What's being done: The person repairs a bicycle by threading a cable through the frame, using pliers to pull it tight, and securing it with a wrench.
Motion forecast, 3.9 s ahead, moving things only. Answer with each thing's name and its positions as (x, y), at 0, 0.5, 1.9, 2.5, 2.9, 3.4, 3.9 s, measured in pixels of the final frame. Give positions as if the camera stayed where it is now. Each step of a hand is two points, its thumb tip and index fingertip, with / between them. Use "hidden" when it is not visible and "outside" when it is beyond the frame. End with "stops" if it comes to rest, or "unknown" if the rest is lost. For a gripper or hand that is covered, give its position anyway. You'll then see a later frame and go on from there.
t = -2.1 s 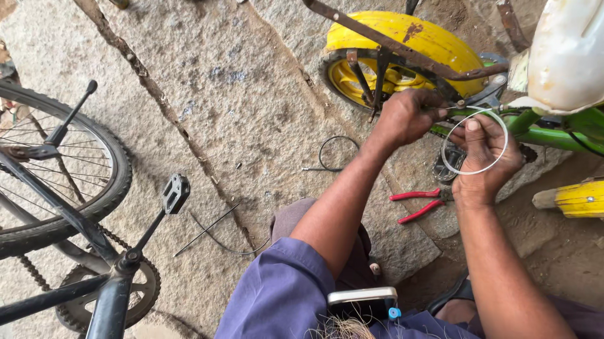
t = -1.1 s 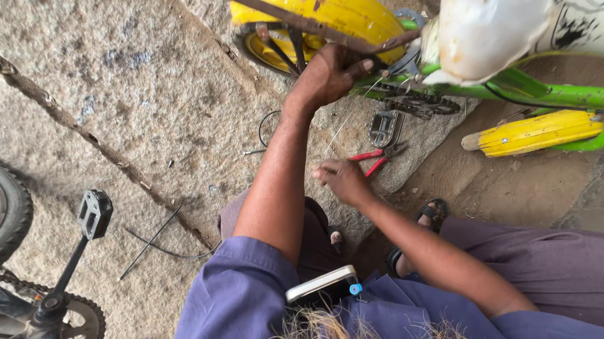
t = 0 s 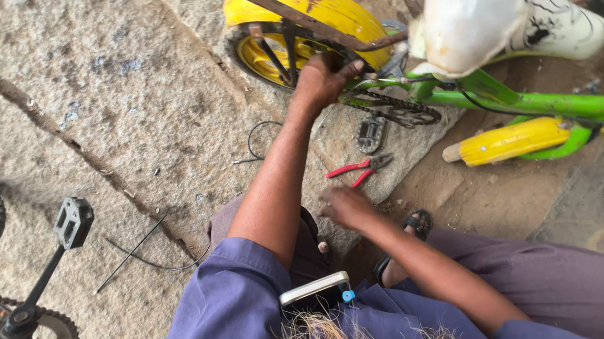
thin silver brake cable: (324, 120) (283, 121) hidden hidden hidden hidden (320, 130)
small silver wrench: hidden hidden (421, 89) (412, 89) (389, 94) (427, 108) (401, 159)
green and yellow child's bicycle: (434, 89) (434, 89) (521, 59) (513, 55) (514, 64) (501, 79) (496, 85)
left hand: (362, 63)/(349, 59) (363, 64)/(349, 52) (370, 61)/(357, 58) (370, 64)/(351, 67) (370, 67)/(356, 66) (368, 70)/(359, 66) (378, 103)/(373, 91)
right hand: (317, 205)/(320, 197) (362, 72)/(335, 63) (421, 98)/(415, 99) (410, 101)/(410, 93) (380, 99)/(380, 94) (430, 118)/(432, 114) (408, 148)/(403, 137)

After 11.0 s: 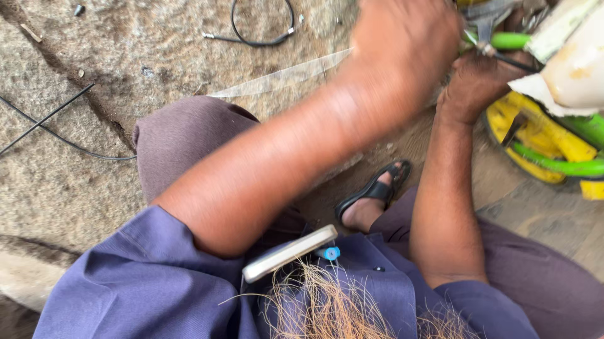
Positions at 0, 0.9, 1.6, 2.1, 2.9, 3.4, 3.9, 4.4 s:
small silver wrench: hidden (536, 19) hidden hidden hidden hidden (496, 58) (403, 142)
green and yellow child's bicycle: (552, 85) (556, 66) (558, 68) (566, 65) (556, 67) (561, 67) (555, 71) (562, 77)
left hand: (434, 25)/(429, 18) (500, 26)/outside (486, 22)/outside (500, 36)/outside (490, 22)/outside outside (497, 1)/outside (494, 8)/outside
right hand: (479, 33)/(497, 30) (495, 15)/outside (492, 2)/outside (490, 5)/outside (486, 14)/outside (522, 13)/outside (481, 39)/(478, 22) (415, 132)/(405, 118)

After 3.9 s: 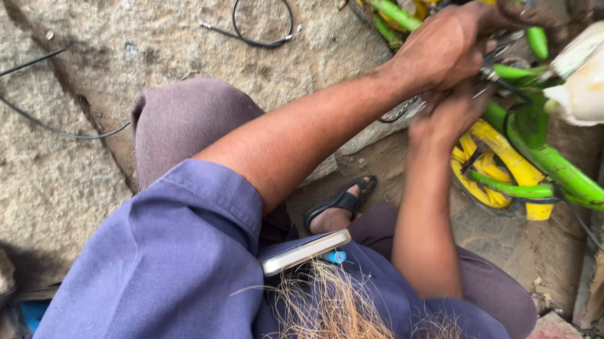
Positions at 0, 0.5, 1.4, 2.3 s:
small silver wrench: (479, 92) (396, 151) (483, 105) hidden
right hand: (470, 74)/(470, 59) (410, 143)/(400, 129) (490, 107)/(478, 102) (475, 94)/(482, 87)

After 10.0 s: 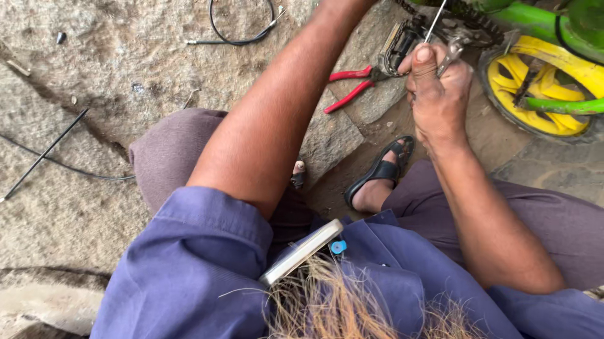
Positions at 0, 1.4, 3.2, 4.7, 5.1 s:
small silver wrench: (434, 26) outside (478, 28) (480, 27) (473, 27)
green and yellow child's bicycle: (538, 24) hidden (573, 27) (580, 26) (585, 30)
right hand: (423, 45)/(404, 75) outside (485, 25)/(475, 32) (479, 33)/(462, 34) (459, 36)/(447, 35)

